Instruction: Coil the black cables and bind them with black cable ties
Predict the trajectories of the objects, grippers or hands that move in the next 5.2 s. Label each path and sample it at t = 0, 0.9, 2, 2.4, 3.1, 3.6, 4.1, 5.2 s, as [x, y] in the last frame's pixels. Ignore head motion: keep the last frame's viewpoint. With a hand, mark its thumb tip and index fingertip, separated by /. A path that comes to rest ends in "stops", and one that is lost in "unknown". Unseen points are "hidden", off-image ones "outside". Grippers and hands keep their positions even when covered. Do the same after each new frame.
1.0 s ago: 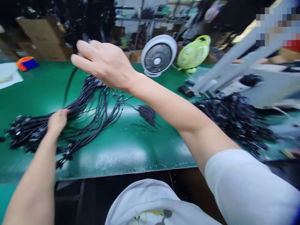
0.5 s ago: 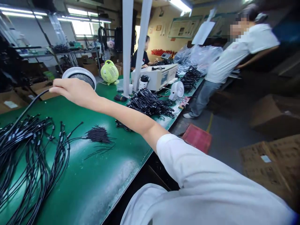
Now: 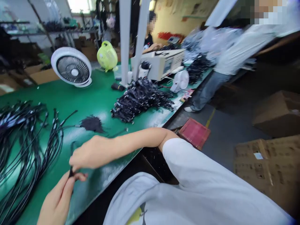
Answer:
black cable: [72, 167] [51, 176] [89, 172] [89, 175] [91, 172] [84, 170] [88, 162] [89, 167]
left hand: [78, 172]/[83, 178] [37, 195]/[48, 181] [101, 174]/[100, 173] [89, 174]/[99, 175] [94, 167]/[100, 171] [89, 171]/[93, 178] [89, 165]/[93, 158] [91, 166]/[91, 170]
right hand: [77, 168]/[84, 162] [108, 147]/[103, 149] [74, 168]/[80, 166] [73, 158]/[77, 162] [72, 159]/[80, 159] [92, 149]/[93, 149] [101, 152]/[100, 153] [86, 175]/[93, 168]

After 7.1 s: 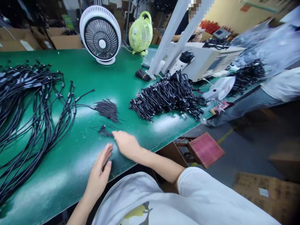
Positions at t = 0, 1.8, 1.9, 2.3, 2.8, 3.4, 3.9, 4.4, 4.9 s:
black cable: [108, 133] outside outside [42, 179] [35, 177] [64, 180] [76, 170] [83, 174] [98, 176]
right hand: [119, 136]/[116, 131] [31, 92]/[38, 91] [40, 134]/[47, 131] [68, 138]/[75, 132] [94, 162]/[92, 161] [61, 177]/[70, 169] [67, 160]/[70, 163] [69, 151]/[71, 164] [82, 160]/[89, 167]

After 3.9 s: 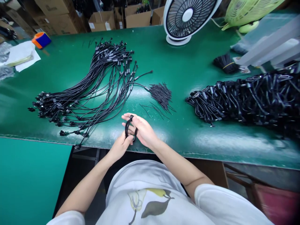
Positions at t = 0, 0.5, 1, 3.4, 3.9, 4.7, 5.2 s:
black cable: [130, 128] [135, 133] [142, 142] [138, 144] [134, 118] [138, 135] [146, 118]
black cable tie: hidden hidden hidden hidden [135, 122] [138, 133] [150, 130]
left hand: [134, 135]/[134, 137] [136, 134]/[140, 144] [145, 143]/[142, 150] [142, 144]/[141, 141] [136, 124]/[137, 121] [142, 144]/[150, 139] [155, 132]/[155, 120]
right hand: [132, 116]/[128, 120] [135, 110]/[129, 122] [137, 123]/[137, 131] unknown

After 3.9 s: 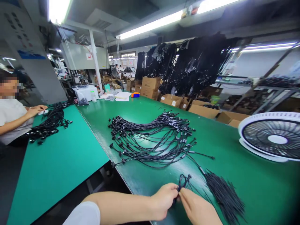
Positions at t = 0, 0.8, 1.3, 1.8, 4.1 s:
black cable: [180, 187] [187, 211] [199, 202] outside hidden
black cable tie: [179, 193] [188, 210] [203, 224] outside hidden
left hand: [179, 197]/[182, 195] outside outside/[210, 218] [217, 224]/[210, 216] [17, 204]/[23, 198]
right hand: [184, 196]/[181, 203] [184, 202]/[188, 214] [202, 213]/[200, 207] outside [157, 219]/[154, 216]

